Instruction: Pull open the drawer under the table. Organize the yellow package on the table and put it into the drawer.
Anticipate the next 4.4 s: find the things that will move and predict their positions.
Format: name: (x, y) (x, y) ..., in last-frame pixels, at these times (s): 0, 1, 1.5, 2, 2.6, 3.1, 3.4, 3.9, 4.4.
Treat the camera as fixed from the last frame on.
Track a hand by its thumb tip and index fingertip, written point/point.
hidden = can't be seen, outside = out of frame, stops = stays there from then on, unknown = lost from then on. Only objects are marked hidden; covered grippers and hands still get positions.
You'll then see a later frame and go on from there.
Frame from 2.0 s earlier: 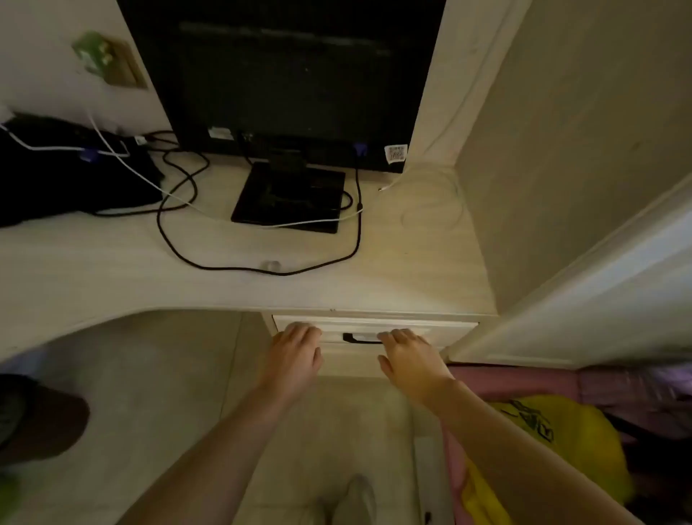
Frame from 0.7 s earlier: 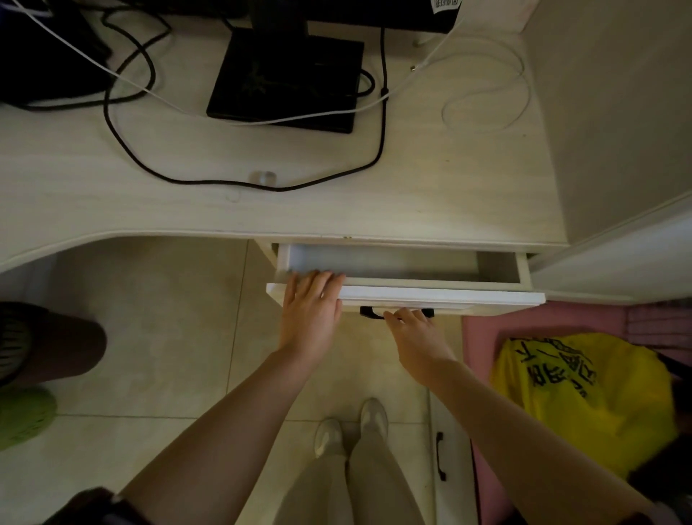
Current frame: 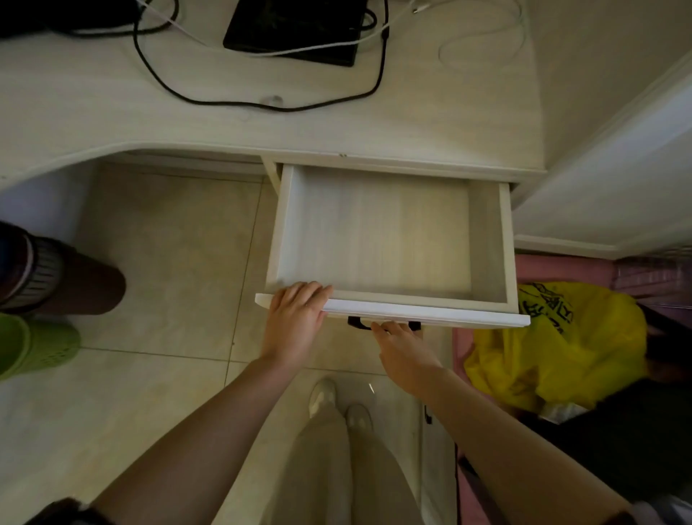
white wooden drawer with black handle: (393, 247) (396, 253) (422, 231) (422, 231) hidden hidden hidden hidden hidden
left hand: (320, 318)/(327, 292) (296, 358)/(302, 324) (101, 419)/(105, 393) outside outside outside outside outside outside
right hand: (387, 349)/(375, 318) (360, 371)/(351, 357) (156, 373)/(155, 354) outside outside outside outside outside outside

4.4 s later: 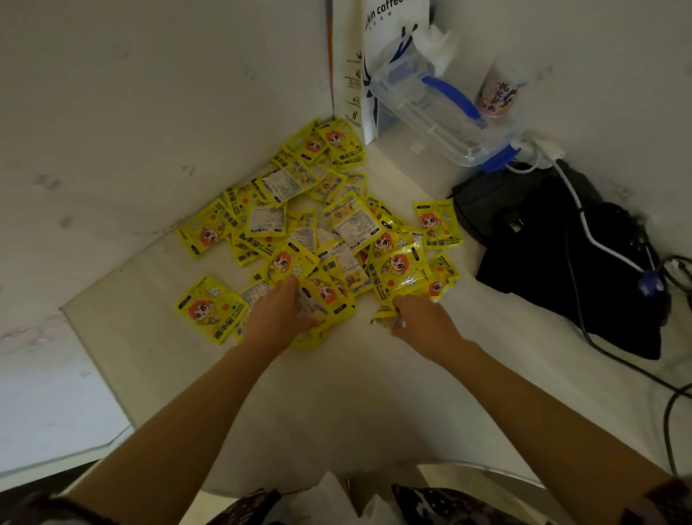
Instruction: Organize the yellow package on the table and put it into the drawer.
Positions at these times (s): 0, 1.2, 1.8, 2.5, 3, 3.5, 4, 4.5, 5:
bunch of yellow packets, white label on top: (304, 301) (293, 272) (301, 288) (301, 284) (244, 269) (186, 337) (212, 316) (187, 311) (333, 359)
fanned bunch of yellow packets: (394, 312) (396, 278) (397, 285) (395, 286) (370, 278) (325, 308) (319, 310) (338, 310) (432, 389)
left hand: (319, 318)/(297, 296) (295, 276)/(282, 255) (304, 293)/(299, 266) (306, 284)/(297, 256) (254, 267)/(227, 247) (193, 324)/(184, 332) (221, 305)/(210, 308) (198, 299)/(184, 300) (341, 347)/(331, 338)
right hand: (391, 327)/(399, 317) (400, 276)/(390, 242) (411, 301)/(405, 269) (405, 286)/(400, 265) (363, 281)/(377, 272) (315, 321)/(327, 316) (306, 319)/(322, 308) (326, 316)/(339, 305) (430, 381)/(436, 374)

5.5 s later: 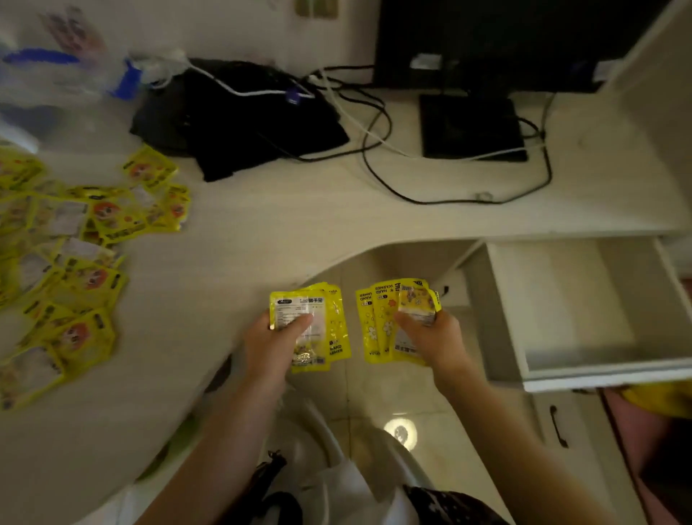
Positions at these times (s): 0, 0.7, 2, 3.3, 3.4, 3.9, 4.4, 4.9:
bunch of yellow packets, white label on top: (307, 327) (527, 356) (528, 330) (543, 344) (543, 344) (543, 344) hidden hidden
fanned bunch of yellow packets: (398, 320) (633, 390) (567, 322) (554, 319) (554, 319) (554, 319) hidden hidden
left hand: (310, 317)/(301, 311) (542, 350)/(526, 343) (534, 321)/(527, 320) (531, 365)/(517, 354) (512, 383)/(500, 370) (344, 469)/(333, 454) (185, 432)/(181, 423) (56, 400)/(50, 386)
right hand: (395, 312)/(400, 307) (642, 384)/(657, 383) (571, 318)/(570, 313) (586, 330)/(566, 319) (563, 336)/(544, 326) (392, 384)/(380, 371) (245, 344)/(239, 337) (106, 319)/(104, 310)

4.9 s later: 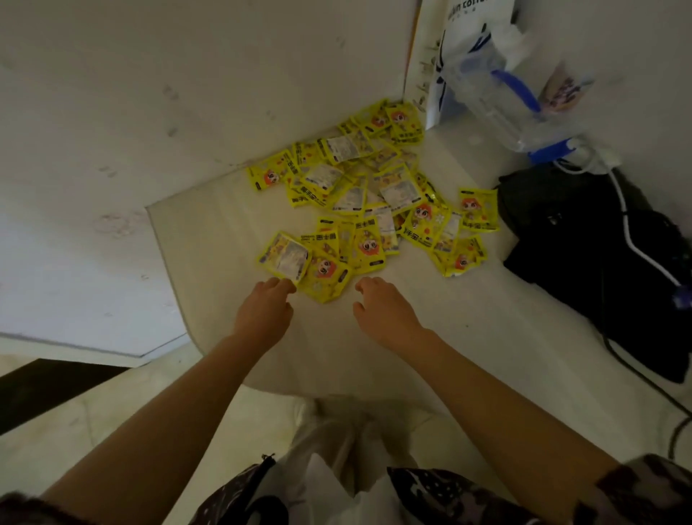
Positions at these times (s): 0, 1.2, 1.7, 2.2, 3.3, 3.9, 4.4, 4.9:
small stack of yellow packets, white label on top: (287, 258) (289, 264) (316, 258) (324, 258) (333, 243) (333, 241) (328, 275) (294, 332)
bunch of yellow packets, cartoon face on top: (367, 246) (356, 258) (371, 251) (367, 247) (386, 232) (392, 231) (410, 269) (373, 361)
left hand: (284, 304)/(290, 289) (296, 262)/(280, 254) (318, 252)/(300, 256) (329, 253)/(317, 253) (336, 235)/(319, 229) (335, 240)/(325, 233) (326, 269)/(318, 262) (294, 328)/(292, 317)
right hand: (357, 300)/(360, 287) (354, 260)/(363, 248) (365, 249)/(387, 245) (363, 246)/(383, 238) (382, 232)/(390, 230) (387, 234)/(403, 233) (405, 265)/(419, 267) (367, 358)/(379, 365)

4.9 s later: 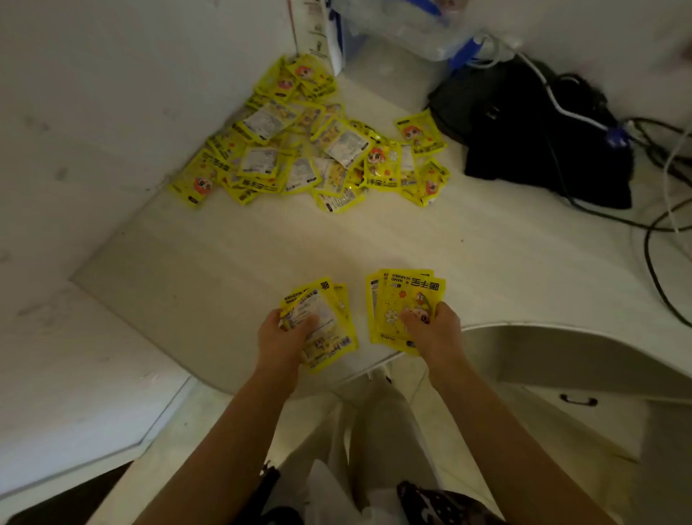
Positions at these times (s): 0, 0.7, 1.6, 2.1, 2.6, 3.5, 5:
small stack of yellow packets, white label on top: (319, 323) (463, 450) outside outside outside outside hidden
bunch of yellow packets, cartoon face on top: (407, 310) (569, 518) outside outside outside outside hidden
left hand: (316, 319)/(308, 310) (458, 440)/(460, 424) outside outside outside outside outside
right hand: (401, 309)/(412, 310) (563, 519)/(567, 507) outside outside outside outside outside

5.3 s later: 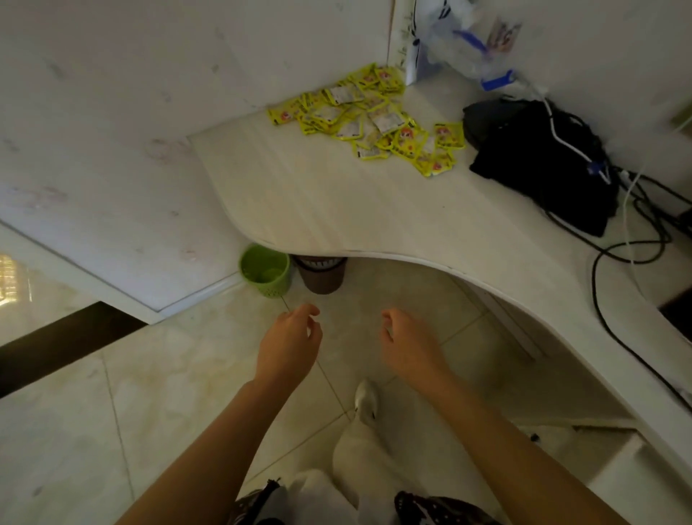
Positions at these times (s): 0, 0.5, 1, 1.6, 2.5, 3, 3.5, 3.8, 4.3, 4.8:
few yellow packets with white label: (325, 115) (325, 115) (325, 115) (325, 115) (324, 117) (288, 104) (290, 109) (287, 117) (283, 123) (277, 110)
few yellow packets with white label: (387, 119) (387, 119) (387, 119) (387, 119) (377, 114) (360, 109) (344, 129) (338, 124) (338, 120) (338, 109)
left hand: (316, 317)/(316, 305) (326, 213)/(325, 207) (308, 142)/(309, 141) (325, 101)/(321, 107) (328, 123)/(321, 101) (290, 106)/(281, 104) (291, 110)/(284, 103) (288, 117)/(276, 111) (288, 122)/(272, 116) (284, 107)/(268, 101)
right hand: (383, 321)/(383, 307) (380, 200)/(378, 194) (370, 139)/(373, 137) (383, 108)/(390, 107) (375, 115)/(385, 101) (350, 98)/(362, 108) (342, 114)/(354, 119) (332, 116)/(344, 118) (332, 113)/(340, 111) (335, 97)/(343, 95)

